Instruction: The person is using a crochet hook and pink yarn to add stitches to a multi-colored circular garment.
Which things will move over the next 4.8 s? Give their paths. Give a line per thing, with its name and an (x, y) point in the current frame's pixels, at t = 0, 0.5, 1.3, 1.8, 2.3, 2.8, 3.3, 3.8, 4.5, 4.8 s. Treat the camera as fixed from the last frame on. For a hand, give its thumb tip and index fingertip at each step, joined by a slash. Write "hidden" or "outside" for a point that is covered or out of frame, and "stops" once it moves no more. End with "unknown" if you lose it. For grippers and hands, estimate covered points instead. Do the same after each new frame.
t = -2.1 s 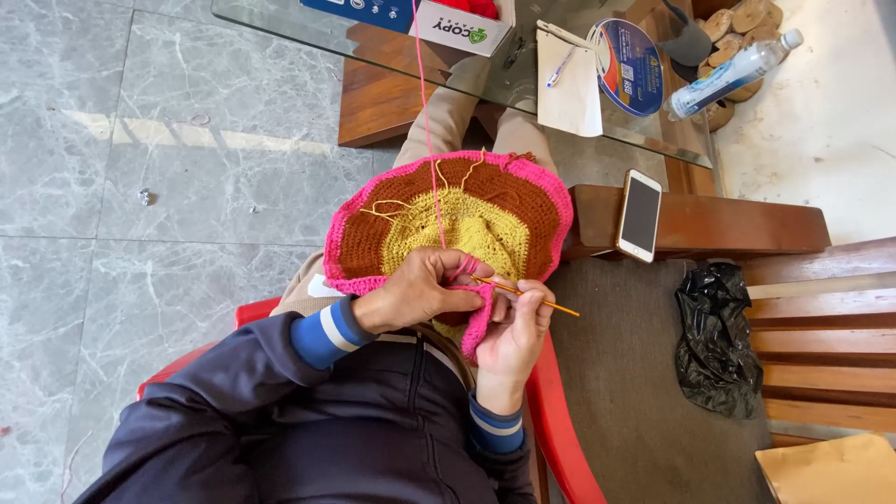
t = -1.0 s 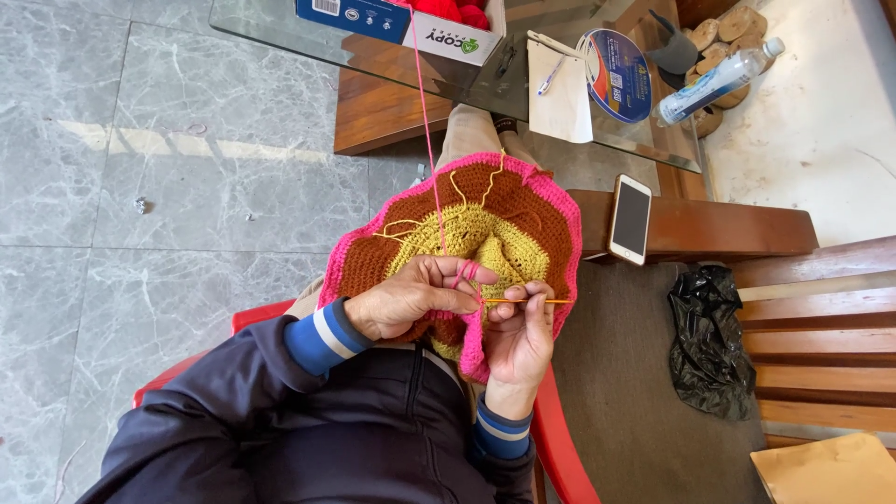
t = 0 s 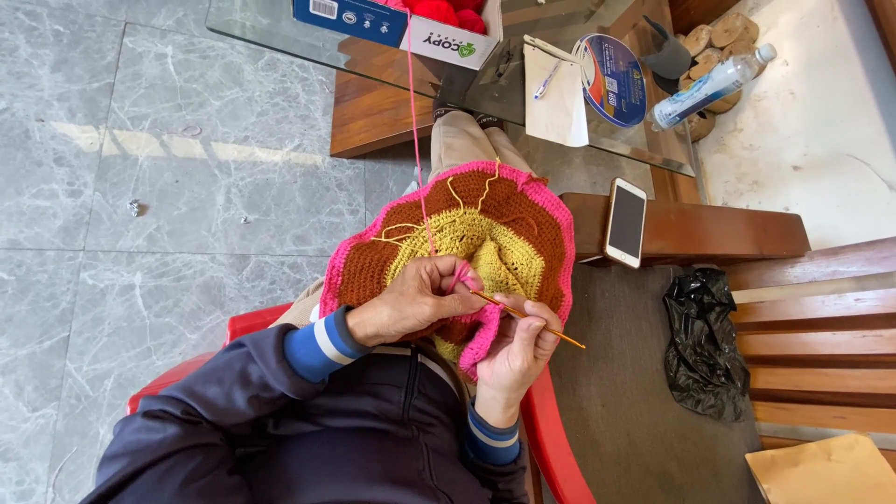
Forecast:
orange crochet hook: (529, 319) (530, 317) (540, 313) (540, 310) (549, 320) (518, 323) (490, 323) (543, 329) (557, 339) (553, 362)
pink yarn strand: (416, 143) (421, 145) (428, 146) (428, 149) (431, 152) (414, 145) (411, 150) (384, 138) (425, 142) (417, 146)
left hand: (482, 305)/(483, 286) (490, 305)/(498, 268) (486, 309)/(498, 270) (485, 308)/(498, 272) (484, 323)/(505, 286) (481, 296)/(462, 212) (472, 297)/(465, 240) (452, 245)/(465, 218) (491, 349)/(470, 210) (470, 316)/(496, 241)
right hand: (542, 323)/(531, 310) (540, 317)/(529, 308) (555, 311)/(550, 297) (552, 310)/(550, 292) (564, 318)/(558, 301) (521, 317)/(511, 307) (482, 308)/(484, 291) (545, 320)/(524, 316) (553, 333)/(540, 323) (559, 363)/(554, 348)

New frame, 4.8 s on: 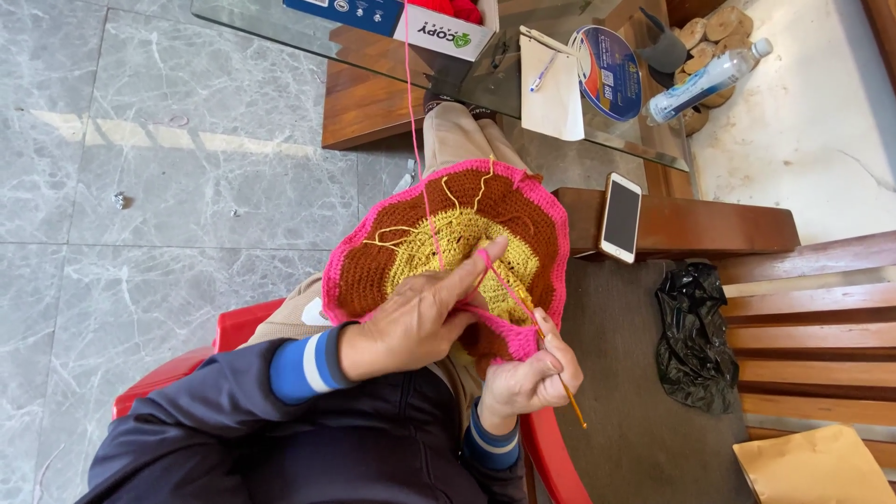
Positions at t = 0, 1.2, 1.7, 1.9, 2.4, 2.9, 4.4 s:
orange crochet hook: (552, 360) (546, 329) (508, 355) (506, 337) (539, 337) (495, 349) (533, 329)
left hand: (469, 313)/(496, 238) (480, 326)/(497, 286) (489, 308)/(491, 254) (487, 304)/(488, 263) (490, 322)/(498, 240) (483, 324)/(473, 226) (483, 320)/(501, 289)
right hand: (558, 361)/(552, 345) (571, 333)/(547, 325) (495, 325)/(500, 319) (499, 326)/(498, 315) (546, 339)/(528, 330) (483, 333)/(490, 323) (546, 329)/(529, 331)

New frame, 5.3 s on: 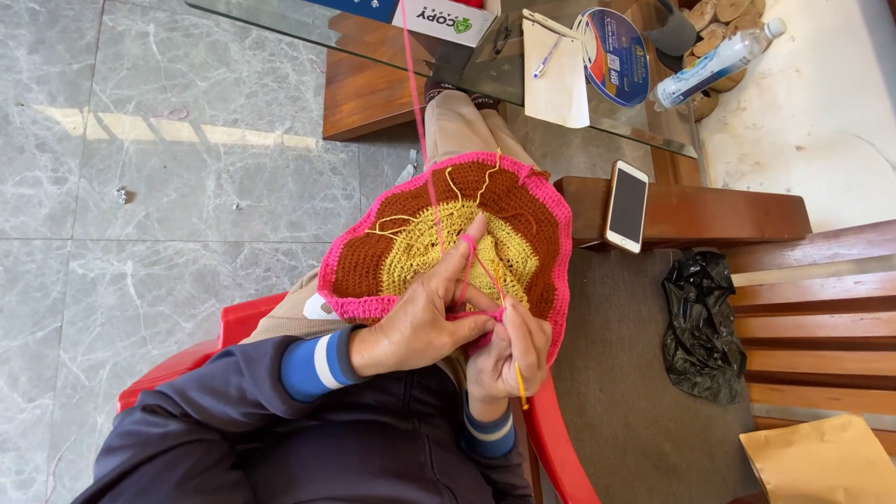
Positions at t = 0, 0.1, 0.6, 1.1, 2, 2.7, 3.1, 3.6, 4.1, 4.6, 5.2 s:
orange crochet hook: (512, 347) (514, 342) (542, 354) (547, 363) (542, 337) (542, 286) (541, 290) (542, 323) (533, 340) (555, 327) (548, 355)
pink yarn strand: (421, 137) (422, 137) (404, 137) (411, 137) (403, 141) (395, 134) (397, 136) (414, 141) (413, 138) (413, 139) (395, 140)
left hand: (501, 323)/(484, 205) (496, 334)/(480, 219) (486, 322)/(501, 221) (473, 315)/(506, 245) (493, 321)/(477, 316) (481, 284)/(473, 297) (487, 287)/(469, 299) (503, 314)/(502, 309) (490, 329)/(507, 249) (479, 319)/(506, 274) (478, 309)/(488, 289)
right hand: (502, 324)/(508, 315) (504, 333)/(508, 321) (547, 358)/(544, 337) (550, 371)/(547, 352) (533, 322)/(519, 320) (566, 316)/(604, 270) (514, 312)/(542, 277) (520, 316)/(514, 309) (522, 315)/(526, 302) (558, 324)/(543, 316) (549, 351)/(539, 340)

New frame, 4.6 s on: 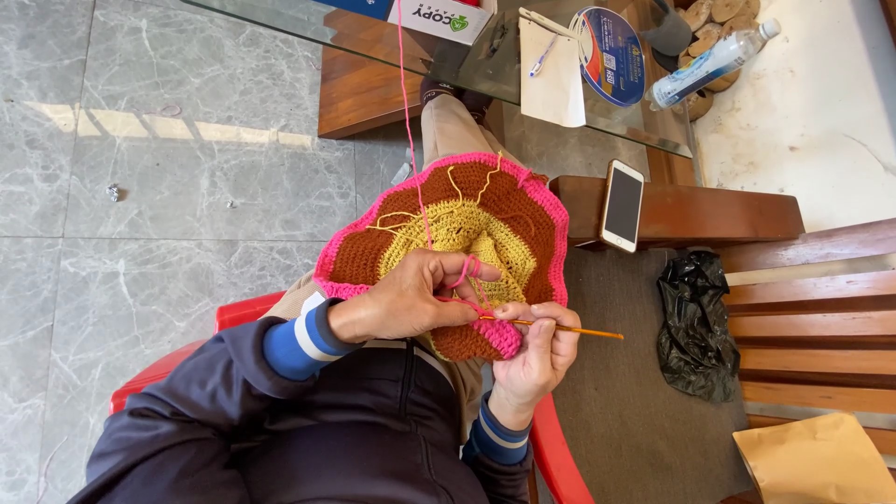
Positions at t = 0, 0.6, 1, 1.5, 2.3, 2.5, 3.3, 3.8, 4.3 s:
orange crochet hook: (552, 326) (545, 354) (519, 338) (524, 343) (545, 356) (546, 359) (513, 321) (525, 350) (544, 368)
pink yarn strand: (410, 137) (392, 138) (411, 138) (410, 138) (402, 137) (406, 136) (401, 135) (411, 140) (408, 139)
left hand: (475, 318)/(503, 273) (475, 308)/(485, 288) (490, 318)/(477, 219) (491, 331)/(479, 222) (489, 318)/(497, 235) (484, 313)/(494, 232) (492, 303)/(474, 214) (485, 313)/(497, 237) (488, 316)/(504, 243)
right hand: (554, 322)/(539, 315) (546, 349)/(536, 339) (504, 321)/(505, 313) (517, 334)/(512, 321) (540, 343)/(538, 334) (542, 348)/(539, 338) (507, 322)/(508, 305) (525, 352)/(524, 339) (540, 364)/(546, 356)

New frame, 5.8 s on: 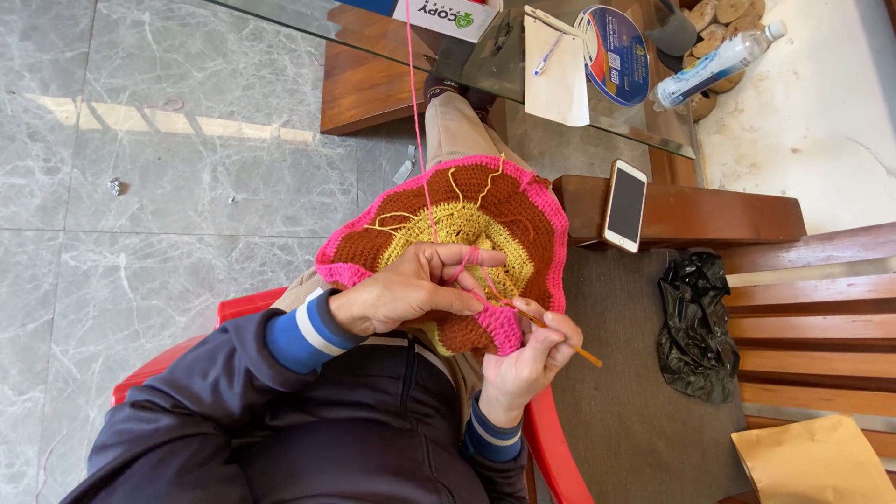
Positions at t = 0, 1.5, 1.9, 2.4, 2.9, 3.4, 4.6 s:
orange crochet hook: (550, 332) (550, 341) (545, 339) (516, 341) (557, 350) (517, 338) (531, 328)
pink yarn strand: (419, 137) (399, 134) (416, 134) (416, 136) (393, 136) (410, 138) (413, 138)
left hand: (480, 313)/(502, 260) (471, 271)/(472, 258) (480, 324)/(509, 226) (501, 336)/(491, 222) (477, 305)/(499, 250) (491, 328)/(500, 240) (490, 337)/(516, 263)
right hand: (565, 337)/(553, 324) (563, 343)/(551, 337) (542, 349)/(534, 340) (506, 334)/(513, 324) (577, 362)/(559, 350) (517, 344)/(518, 331) (543, 325)/(528, 321)

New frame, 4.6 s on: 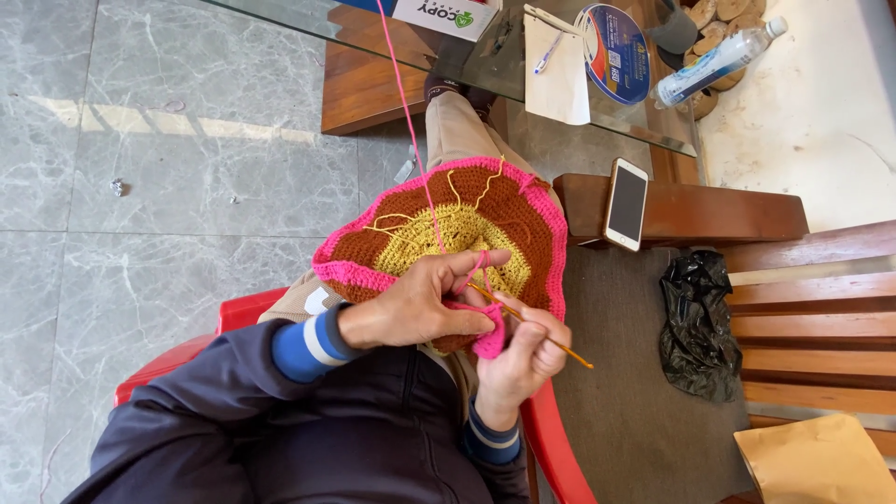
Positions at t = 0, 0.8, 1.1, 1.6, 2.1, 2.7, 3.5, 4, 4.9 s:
orange crochet hook: (532, 326) (552, 322) (545, 342) (549, 362) (536, 326) (537, 329) (549, 349) (535, 321) (520, 349)
round yellow, brown and pink crochet piece: (448, 249) (448, 247) (450, 249) (448, 250) (448, 251) (435, 265) stops
left hand: (490, 336)/(517, 262) (474, 313)/(500, 270) (471, 308)/(503, 266) (479, 306)/(492, 278) (488, 326)/(501, 302) (491, 340)/(509, 241) (485, 311)/(503, 261) (493, 322)/(508, 283) (501, 326)/(476, 206)
right hand: (544, 324)/(529, 320) (574, 325)/(553, 319) (557, 331)/(549, 332) (557, 362)/(546, 348) (544, 324)/(535, 324) (549, 331)/(537, 323) (568, 366)/(552, 352) (556, 324)/(536, 319) (508, 328)/(513, 318)

